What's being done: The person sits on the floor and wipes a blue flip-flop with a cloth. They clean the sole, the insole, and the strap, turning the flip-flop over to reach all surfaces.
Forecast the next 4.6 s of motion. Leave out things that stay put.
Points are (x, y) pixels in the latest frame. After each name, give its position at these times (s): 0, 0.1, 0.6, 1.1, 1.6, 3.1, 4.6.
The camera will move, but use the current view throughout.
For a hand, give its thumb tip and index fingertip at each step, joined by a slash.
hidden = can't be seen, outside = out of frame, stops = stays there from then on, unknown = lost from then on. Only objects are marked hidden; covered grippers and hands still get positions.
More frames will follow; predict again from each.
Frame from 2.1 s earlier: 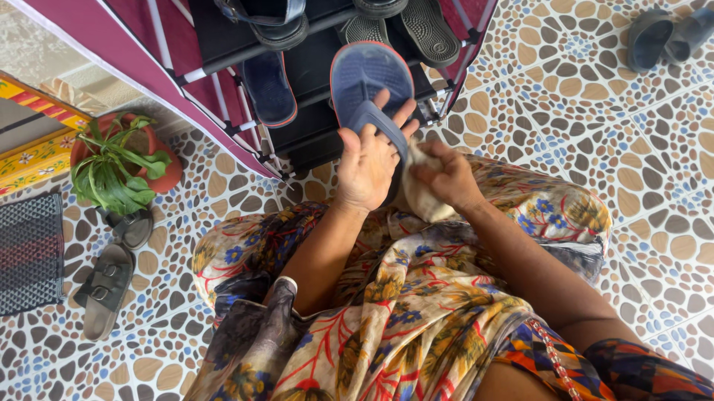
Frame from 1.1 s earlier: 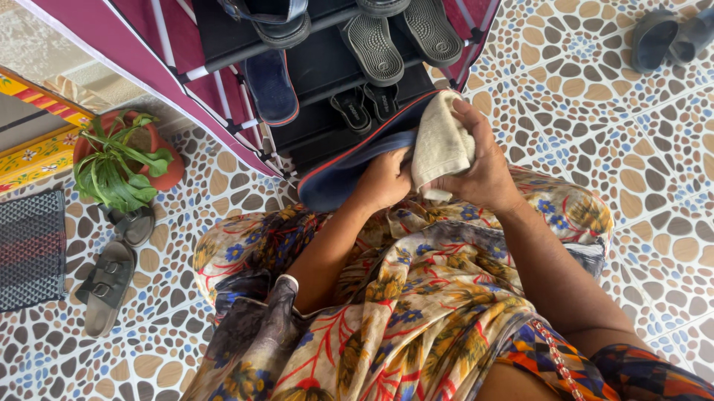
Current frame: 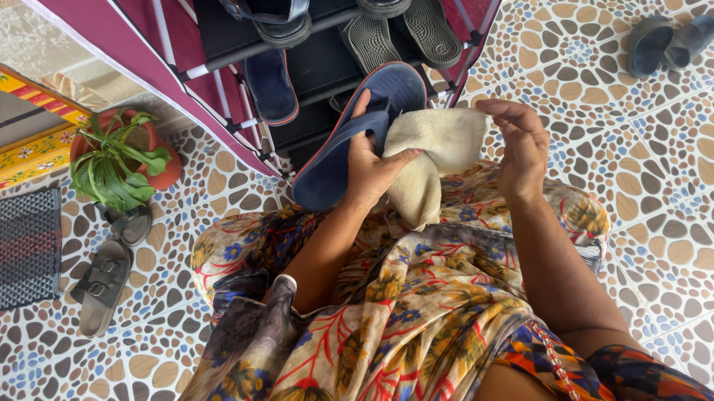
blue flip-flop with red trim: (355, 134) (358, 134) (350, 134) (367, 121) (334, 125) (356, 118) (336, 139)
cream cleaning cloth: (430, 156) (423, 159) (459, 142) (417, 165) (422, 153) (413, 149) (462, 138)
left hand: (419, 150)/(370, 92) (422, 151)/(374, 91) (403, 142)/(360, 92) (398, 149)/(371, 84) (385, 128)/(334, 78) (408, 150)/(355, 83) (366, 117)/(377, 107)
right hand: (503, 125)/(492, 109) (458, 160)/(462, 123) (481, 134)/(495, 104) (465, 145)/(459, 113) (437, 144)/(434, 125) (438, 160)/(435, 136) (455, 160)/(475, 99)

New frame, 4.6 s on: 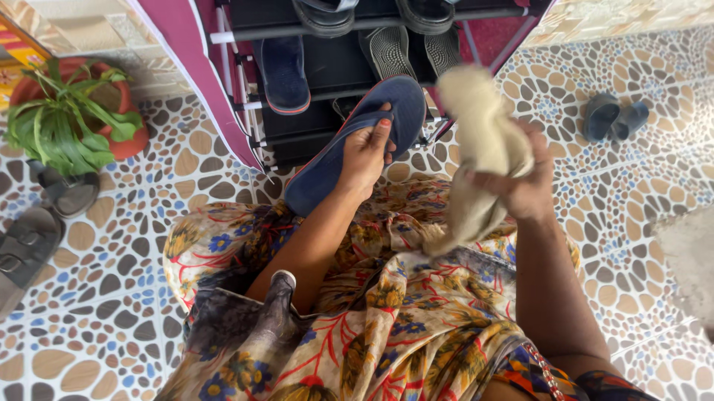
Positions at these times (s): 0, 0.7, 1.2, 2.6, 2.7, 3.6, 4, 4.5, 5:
blue flip-flop with red trim: (351, 139) (366, 142) (357, 129) (398, 126) (394, 128) (393, 158) (397, 148) (401, 148) (389, 159)
cream cleaning cloth: (482, 156) (484, 140) (465, 164) (470, 157) (479, 146) (492, 137) (505, 144) (485, 149) (469, 150)
left hand: (387, 122)/(395, 115) (408, 143)/(402, 139) (409, 147)/(409, 137) (407, 180)/(415, 180) (412, 180)/(417, 179) (373, 140)/(383, 145) (376, 155)/(365, 155) (392, 147)/(380, 157) (370, 120)/(388, 125)
right hand: (473, 175)/(498, 122) (465, 150)/(496, 101) (452, 176)/(459, 127) (458, 155)/(469, 116) (467, 148)/(484, 108) (483, 148)/(500, 102) (489, 141)/(513, 102) (487, 138)/(501, 109) (460, 150)/(473, 109)

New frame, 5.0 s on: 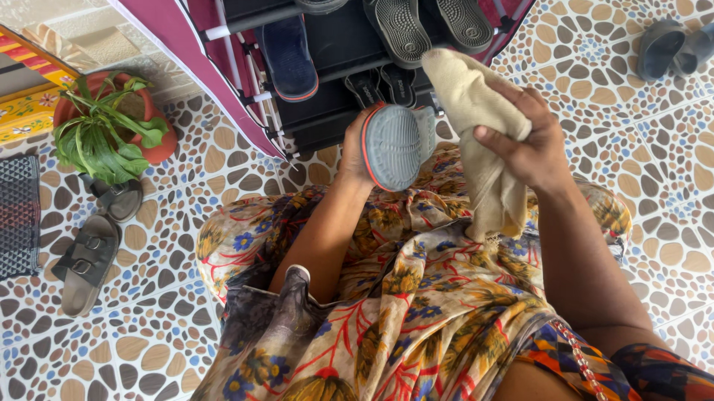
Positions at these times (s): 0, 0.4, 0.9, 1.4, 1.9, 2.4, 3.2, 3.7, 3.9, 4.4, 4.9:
blue flip-flop with red trim: (396, 145) (404, 128) (397, 156) (406, 155) (408, 157) (459, 127) (463, 137) (457, 131) (455, 130) (476, 109) (478, 110)
cream cleaning cloth: (482, 131) (467, 131) (459, 145) (472, 150) (453, 164) (505, 141) (502, 141) (495, 142) (494, 142) (513, 132) (514, 132)
left hand: (373, 104)/(392, 108) (380, 98)/(392, 116) (384, 119)/(413, 124) (394, 116)/(420, 124) (406, 112)/(435, 125) (430, 143)/(434, 131) (460, 165)/(457, 154) (452, 164)/(443, 152) (448, 161)/(438, 149) (454, 158)/(455, 132) (455, 160)/(459, 140)
right hand: (472, 133)/(486, 85) (465, 140)/(480, 94) (445, 179)/(443, 119) (460, 156)/(465, 104) (450, 188)/(441, 125) (509, 139)/(484, 113) (506, 137)/(467, 120) (497, 138)/(465, 111) (496, 138)/(465, 111) (525, 119)/(492, 89) (524, 119)/(493, 91)

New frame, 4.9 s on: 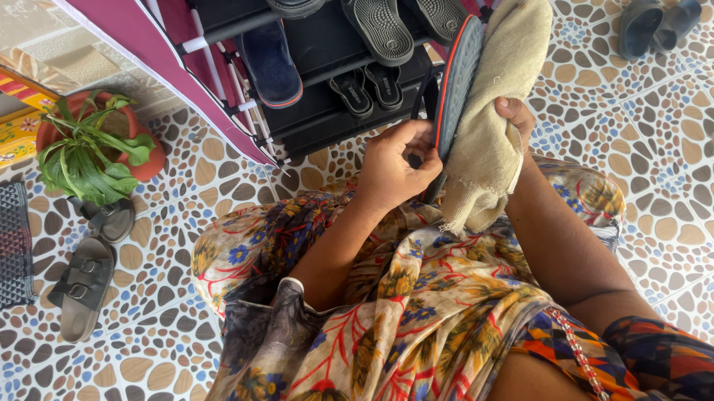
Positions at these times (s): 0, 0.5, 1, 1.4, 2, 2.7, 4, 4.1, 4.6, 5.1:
blue flip-flop with red trim: (454, 98) (447, 99) (448, 96) (447, 96) (451, 91) (485, 96) (396, 84) (401, 85) (425, 100) (434, 88)
cream cleaning cloth: (493, 117) (490, 118) (488, 118) (487, 118) (484, 118) (517, 142) (478, 116) (458, 143) (524, 106) (479, 165)
left hand: (436, 150)/(438, 130) (420, 146)/(414, 132) (414, 144)/(409, 129) (413, 145)/(408, 128) (419, 147)/(418, 131) (431, 138)/(409, 100) (419, 155)/(400, 120) (424, 156)/(404, 121) (419, 152)/(418, 125) (451, 167)/(423, 123)
right hand: (501, 102)/(469, 77) (493, 109)/(462, 81) (493, 109)/(466, 87) (491, 112)/(463, 86) (491, 106)/(453, 84) (531, 76)/(481, 63) (477, 140)/(487, 80) (451, 163)/(451, 111) (517, 108)/(551, 60) (464, 132)/(464, 92)

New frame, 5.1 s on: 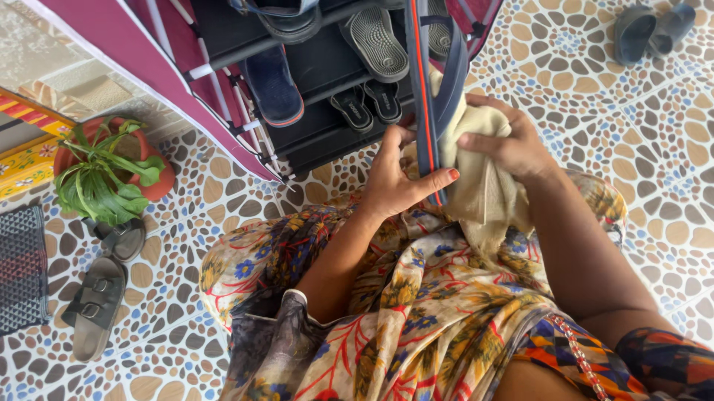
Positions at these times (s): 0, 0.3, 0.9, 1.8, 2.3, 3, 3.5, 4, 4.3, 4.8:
blue flip-flop with red trim: (430, 100) (447, 76) (482, 78) (398, 139) (412, 147) (409, 151) (418, 157) (410, 160) (408, 164) (401, 165)
cream cleaning cloth: (477, 173) (484, 207) (478, 207) (450, 113) (487, 112) (505, 96) (484, 134) (482, 138) (477, 142) (475, 143)
left hand: (449, 176)/(421, 134) (472, 194)/(438, 131) (466, 199)/(425, 110) (390, 156)/(397, 139) (379, 183)/(409, 154) (380, 187)/(406, 155) (396, 164)/(413, 148) (395, 132)/(389, 121) (386, 140)/(382, 131) (384, 140)/(385, 127)
right hand: (461, 142)/(460, 103) (470, 139)/(455, 119) (464, 140)/(465, 113) (454, 135)/(487, 86) (488, 108)/(526, 55) (504, 106)/(568, 46) (482, 141)/(487, 77) (479, 167)/(484, 92) (475, 174)/(477, 100) (472, 174)/(473, 101)

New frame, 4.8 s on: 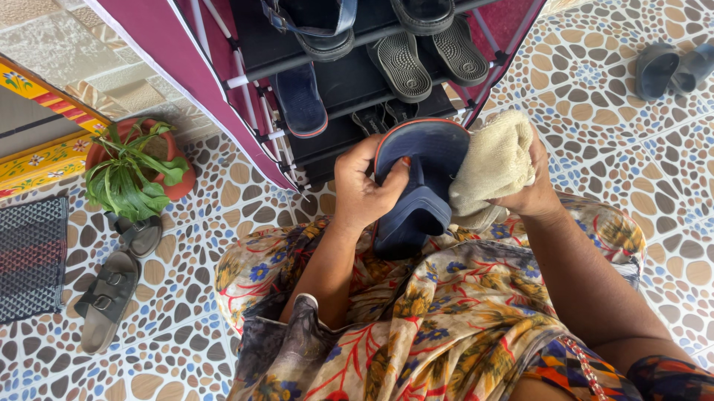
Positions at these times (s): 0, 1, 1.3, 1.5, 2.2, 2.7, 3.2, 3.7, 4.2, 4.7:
blue flip-flop with red trim: (418, 184) (421, 149) (421, 144) (426, 162) (418, 178) (417, 176) (417, 149) (399, 138) (416, 163) (405, 162)
cream cleaning cloth: (491, 167) (469, 188) (469, 185) (502, 164) (487, 159) (481, 165) (474, 167) (456, 168) (453, 151) (446, 162)
left hand: (403, 159)/(405, 147) (410, 158)/(406, 143) (400, 152)/(391, 135) (398, 159)/(373, 120) (413, 162)/(404, 130) (405, 162)/(404, 134) (406, 143)/(378, 122) (400, 142)/(393, 138) (399, 164)/(404, 153) (397, 156)/(404, 143)
right hand: (487, 197)/(491, 127) (452, 203)/(493, 175) (455, 195)/(499, 163) (479, 191)/(517, 137) (475, 189)/(495, 132) (470, 191)/(494, 140) (462, 184)/(500, 143) (458, 185)/(474, 140) (468, 165)/(450, 119) (443, 186)/(440, 131)

